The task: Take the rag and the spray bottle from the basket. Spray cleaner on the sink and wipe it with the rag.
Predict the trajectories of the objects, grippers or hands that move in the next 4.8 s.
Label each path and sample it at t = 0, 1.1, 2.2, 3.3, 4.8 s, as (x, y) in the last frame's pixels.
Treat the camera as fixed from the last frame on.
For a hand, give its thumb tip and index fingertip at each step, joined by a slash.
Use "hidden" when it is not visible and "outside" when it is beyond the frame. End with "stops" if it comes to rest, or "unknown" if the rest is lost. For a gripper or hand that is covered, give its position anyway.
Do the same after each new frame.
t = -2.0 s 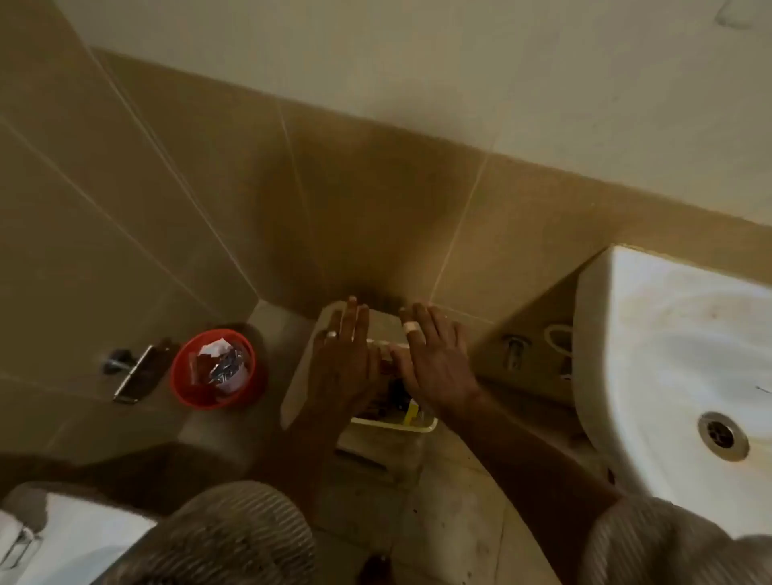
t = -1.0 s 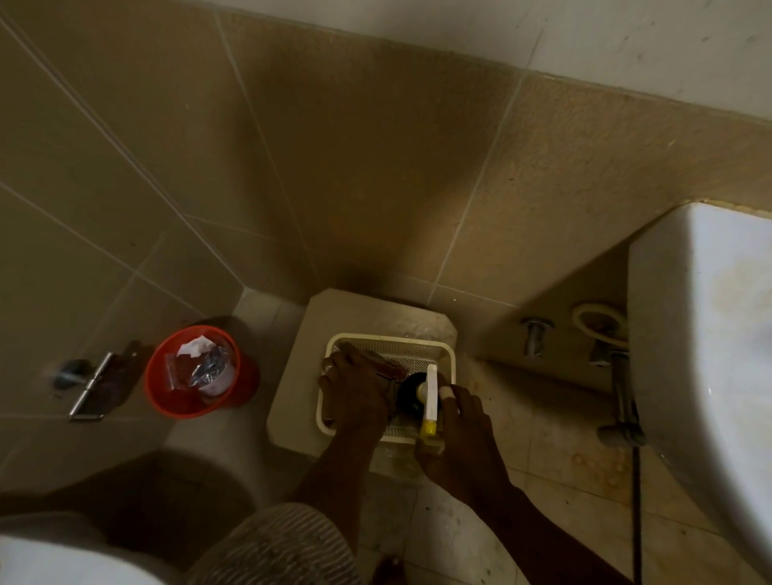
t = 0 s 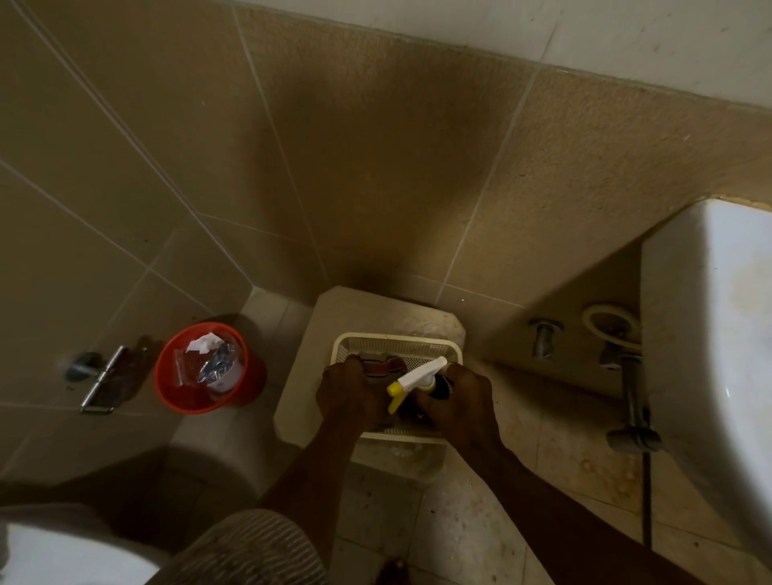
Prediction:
brown rag with red stripes: (379, 372) (514, 357) outside outside outside
black spray bottle with white and yellow trigger head: (425, 391) outside outside outside outside
left hand: (398, 383)/(368, 365) (540, 334)/(485, 309) outside outside outside
right hand: (417, 391)/(429, 374) outside outside outside outside

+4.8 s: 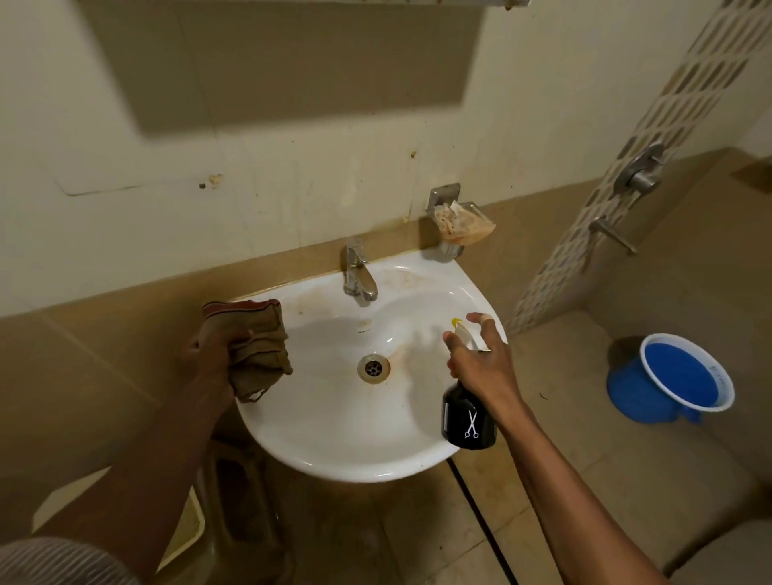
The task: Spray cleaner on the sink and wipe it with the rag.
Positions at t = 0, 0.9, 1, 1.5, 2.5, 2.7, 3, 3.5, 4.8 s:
brown rag with red stripes: (253, 346) (304, 277) (329, 285) (313, 302) (253, 401) (272, 425) (295, 441) (380, 455) (255, 338)
black spray bottle with white and yellow trigger head: (468, 398) (400, 389) (401, 382) (393, 383) (377, 408) (380, 402) (395, 391) (425, 367) (427, 418)
left hand: (249, 331)/(242, 323) (300, 300)/(305, 257) (321, 307)/(326, 265) (297, 324)/(328, 298) (283, 422)/(293, 403) (300, 459)/(307, 437) (332, 463)/(337, 440) (419, 483)/(421, 436) (255, 375)/(269, 340)
right hand: (446, 331)/(461, 312) (365, 331)/(381, 301) (368, 326)/(384, 298) (364, 328)/(377, 299) (345, 339)/(361, 310) (346, 333)/(360, 306) (365, 328)/(373, 310) (406, 303)/(413, 290) (372, 395)/(363, 359)

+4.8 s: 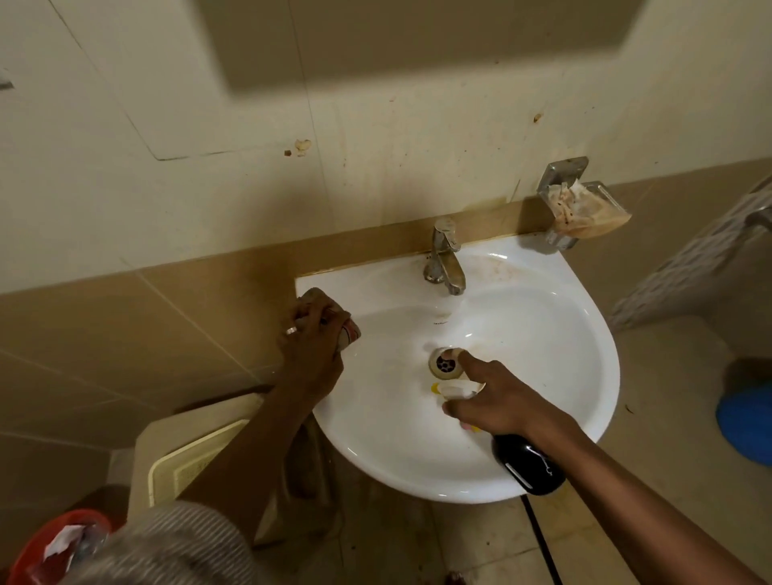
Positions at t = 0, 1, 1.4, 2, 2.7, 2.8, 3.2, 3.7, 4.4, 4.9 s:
brown rag with red stripes: (328, 320) (441, 440) (409, 407) (368, 364) (513, 390) (537, 379) (660, 476) (581, 429) (366, 477) (303, 378)
black spray bottle with white and yellow trigger head: (513, 446) (580, 417) (629, 390) (580, 426) (647, 418) (667, 420) (769, 416) outside (678, 496) (612, 475)
left hand: (326, 359)/(342, 323) (487, 444)/(483, 432) unknown
right hand: (450, 407)/(442, 361) (523, 357)/(531, 311) (577, 317)/(593, 273) (517, 366)/(520, 308) (595, 356)/(602, 301) (614, 353)/(620, 297) (729, 324)/(726, 268) (759, 374)/(752, 317) (646, 389)/(644, 339) (579, 382)/(581, 354)

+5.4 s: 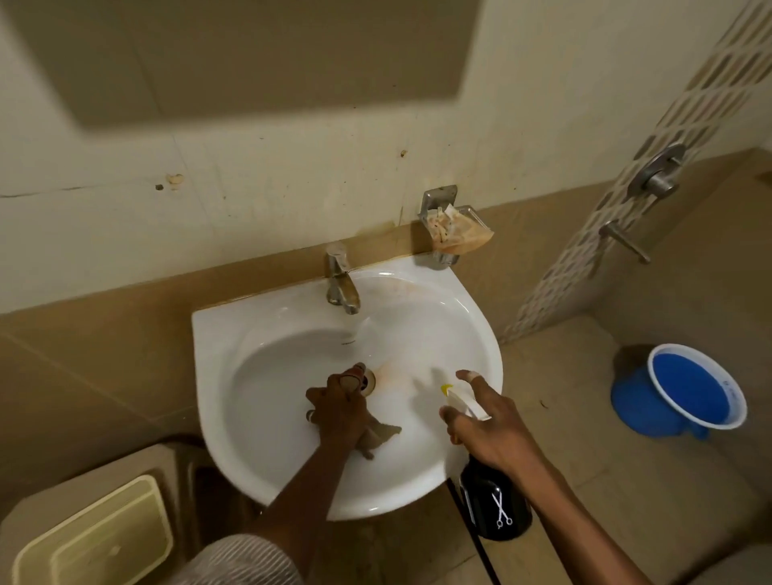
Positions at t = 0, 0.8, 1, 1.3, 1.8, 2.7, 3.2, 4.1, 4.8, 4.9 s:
brown rag with red stripes: (359, 416) (371, 371) (384, 371) (437, 351) (517, 346) (345, 401) (377, 376) (365, 490) (366, 390) (400, 370)
black spray bottle with white and yellow trigger head: (490, 480) (539, 425) (535, 406) (546, 397) (598, 380) (534, 453) (551, 418) (530, 416) (507, 386) (502, 382)
left hand: (351, 392)/(343, 385) (392, 366)/(375, 355) (404, 370)/(391, 354) (454, 341)/(443, 336) (533, 355)/(536, 340) (352, 395)/(335, 384) (401, 375)/(383, 364) (375, 481)/(375, 491) (353, 354)/(369, 358) (375, 329)/(387, 341)
right hand: (445, 409)/(451, 377) (495, 359)/(506, 325) (496, 347)/(504, 321) (516, 336)/(518, 317) (569, 308)/(573, 291) (471, 394)/(466, 367) (498, 358)/(502, 323) (489, 345)/(494, 314) (465, 326)/(471, 292) (452, 322)/(466, 279)

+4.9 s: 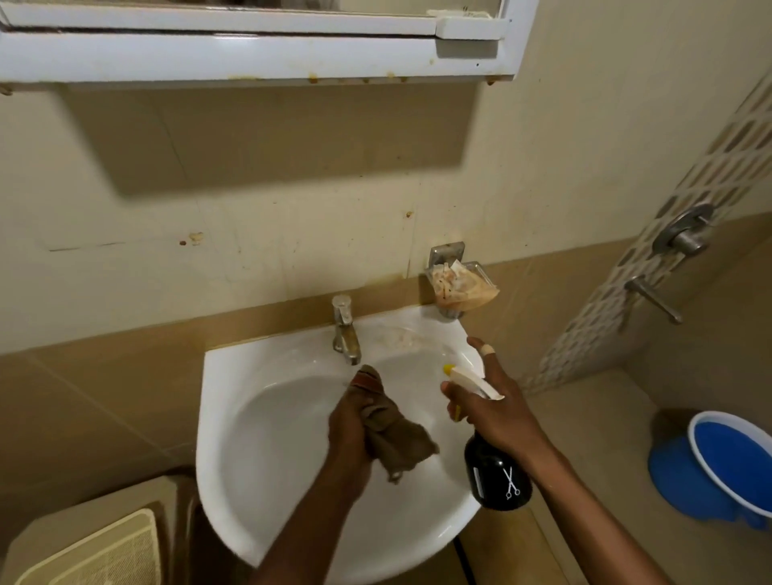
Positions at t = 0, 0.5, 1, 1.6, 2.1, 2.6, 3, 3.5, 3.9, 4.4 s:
brown rag with red stripes: (392, 428) (398, 373) (381, 347) (391, 339) (479, 373) (535, 458) (402, 418) (444, 398) (443, 474) (334, 550)
black spray bottle with white and yellow trigger head: (495, 452) (493, 441) (499, 444) (511, 451) (544, 440) (620, 450) (586, 461) (608, 478) (572, 479) (533, 548)
left hand: (370, 384)/(382, 396) (403, 366)/(399, 356) (400, 341)/(366, 332) (429, 342)/(408, 321) (504, 382)/(507, 374) (539, 444)/(554, 450) (404, 398)/(408, 385) (445, 377)/(438, 375) (461, 467)/(461, 480) (347, 532)/(343, 558)
right hand: (446, 384)/(463, 338) (452, 376)/(475, 338) (454, 374)/(481, 341) (479, 379)/(501, 348) (528, 362)/(551, 334) (625, 356)/(651, 325) (580, 368)/(599, 337) (601, 388)/(620, 351) (566, 385)/(582, 343) (519, 432)/(543, 374)

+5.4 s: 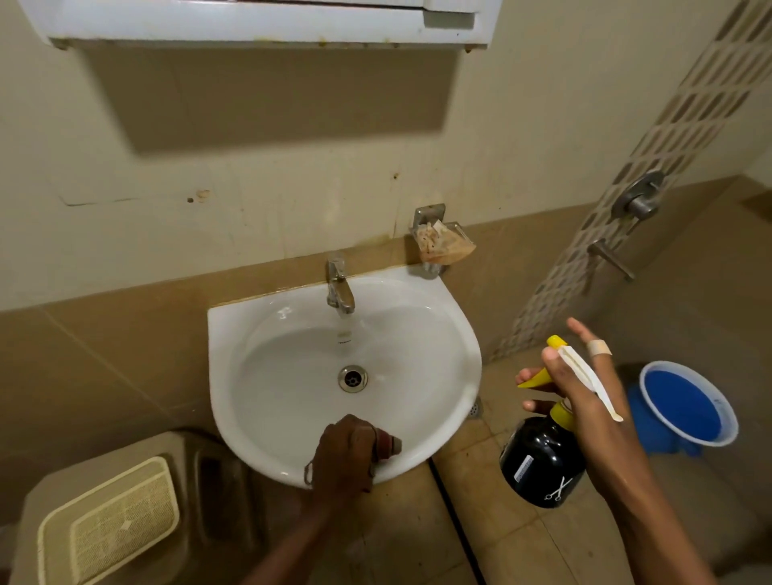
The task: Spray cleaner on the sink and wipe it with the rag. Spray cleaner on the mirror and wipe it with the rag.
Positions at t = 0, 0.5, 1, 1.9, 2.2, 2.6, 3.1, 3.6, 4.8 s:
brown rag with red stripes: (368, 450) (440, 374) (460, 397) (159, 430) outside hidden hidden hidden hidden
black spray bottle with white and yellow trigger head: (548, 440) (605, 422) (591, 384) (411, 402) (239, 342) hidden hidden hidden outside
left hand: (379, 436)/(390, 458) (429, 365)/(440, 368) (446, 393)/(458, 402) (161, 371)/(178, 393) outside unknown
right hand: (550, 348)/(565, 311) (612, 336)/(624, 308) (597, 295)/(610, 278) (401, 297)/(421, 250) (189, 240)/(186, 248) unknown

